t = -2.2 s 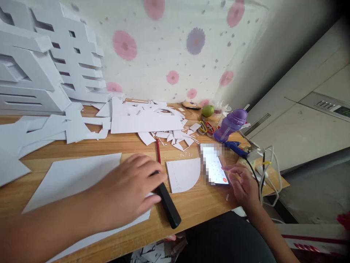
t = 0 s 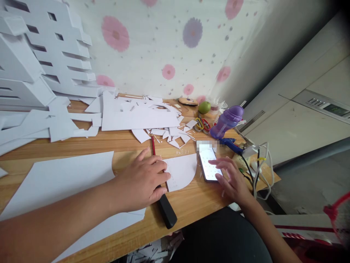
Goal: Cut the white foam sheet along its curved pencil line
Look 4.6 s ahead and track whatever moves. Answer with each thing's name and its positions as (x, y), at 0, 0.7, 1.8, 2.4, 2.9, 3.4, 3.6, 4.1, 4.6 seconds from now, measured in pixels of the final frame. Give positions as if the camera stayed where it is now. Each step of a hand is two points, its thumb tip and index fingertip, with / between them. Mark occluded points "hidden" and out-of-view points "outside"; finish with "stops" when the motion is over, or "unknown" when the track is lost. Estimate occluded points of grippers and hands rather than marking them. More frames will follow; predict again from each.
right hand: (216, 174)/(216, 171) (225, 169)/(224, 173) (223, 170)/(223, 171) (216, 172)/(216, 170) (222, 175)/(223, 179) (228, 169)/(227, 170) stops

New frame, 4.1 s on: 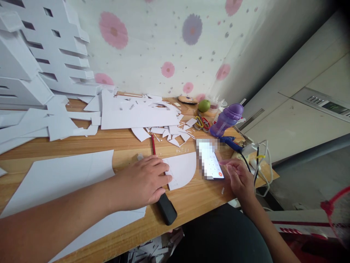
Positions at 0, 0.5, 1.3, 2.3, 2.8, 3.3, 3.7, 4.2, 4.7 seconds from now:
right hand: (228, 165)/(225, 167) (229, 166)/(226, 168) (229, 166)/(225, 168) (229, 165)/(225, 167) (229, 166)/(225, 168) (229, 165)/(226, 168) (229, 165)/(224, 168) (214, 171)/(215, 168) (221, 169)/(221, 169)

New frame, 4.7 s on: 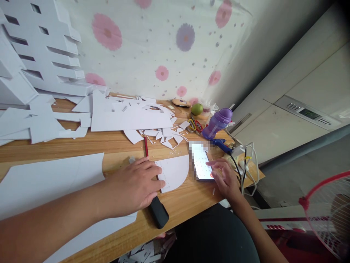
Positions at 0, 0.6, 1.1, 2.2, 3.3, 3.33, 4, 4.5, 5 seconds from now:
black utility knife: (155, 202) (155, 202) (155, 202) (155, 202) (182, 183) (186, 191) hidden outside (184, 217)
white foam sheet with curved notch: (60, 200) (60, 200) (60, 200) (60, 200) (51, 253) (52, 251) (40, 261) (99, 213) (90, 210)
left hand: (154, 191)/(161, 189) (154, 191)/(161, 190) (154, 191)/(161, 190) (93, 201)/(111, 190) outside outside unknown
right hand: (212, 171)/(213, 171) (220, 168)/(218, 169) (218, 167)/(217, 169) (215, 179)/(214, 184) (203, 175)/(187, 151) (214, 177)/(191, 152) (268, 227)/(264, 220) (271, 225)/(262, 220) (174, 200)/(174, 181)

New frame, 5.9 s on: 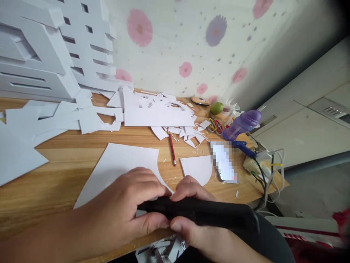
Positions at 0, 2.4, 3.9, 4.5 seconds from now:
black utility knife: (194, 212) (157, 156) (206, 221) (216, 230)
white foam sheet with curved notch: (126, 179) (126, 179) (130, 195) (131, 195)
left hand: (168, 217)/(166, 203) (151, 160)/(150, 164) (143, 213)/(160, 176) (136, 238)/(160, 178)
right hand: (168, 228)/(173, 205) (237, 171)/(230, 172) (186, 214)/(185, 195) (184, 214)/(190, 196)

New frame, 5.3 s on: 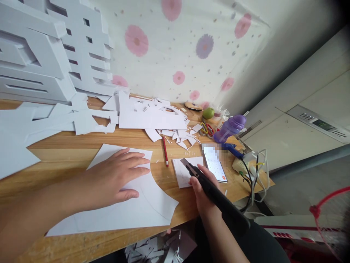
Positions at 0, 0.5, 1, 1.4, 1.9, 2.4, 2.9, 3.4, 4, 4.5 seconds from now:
black utility knife: (213, 194) (212, 193) (195, 221) (187, 217) (184, 212) (181, 214) (183, 214) (188, 209) (187, 213) (185, 219)
left hand: (138, 193)/(149, 174) (138, 192)/(149, 174) (134, 208)/(148, 169) (134, 210)/(148, 171) (132, 207)/(148, 169) (132, 207)/(147, 169) (132, 207)/(148, 169) (134, 211)/(148, 173) stops
right hand: (191, 177)/(195, 167) (190, 176)/(194, 167) (161, 202)/(164, 194) (153, 199)/(155, 187) (152, 199)/(153, 188) (148, 202)/(153, 188) (151, 199)/(156, 188) (152, 193)/(154, 184) (152, 194)/(153, 185) (150, 197)/(150, 189)

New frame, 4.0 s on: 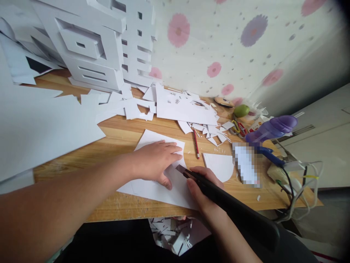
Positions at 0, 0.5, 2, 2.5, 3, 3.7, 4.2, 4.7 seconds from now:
black utility knife: (226, 203) (225, 208) (237, 199) (235, 195) (237, 198) (249, 199) (255, 210) (231, 208)
left hand: (171, 190)/(181, 161) (170, 191)/(181, 161) (189, 174)/(183, 176) (190, 179)/(182, 182) (189, 185)/(185, 186) (184, 182)/(179, 182) outside/(159, 245) (173, 173)/(171, 171)
right hand: (190, 178)/(190, 171) (188, 181)/(187, 173) (204, 187)/(203, 176) (209, 190)/(204, 179) (204, 189)/(202, 178) (223, 185)/(221, 174) (224, 193)/(217, 184) (193, 183)/(194, 176)

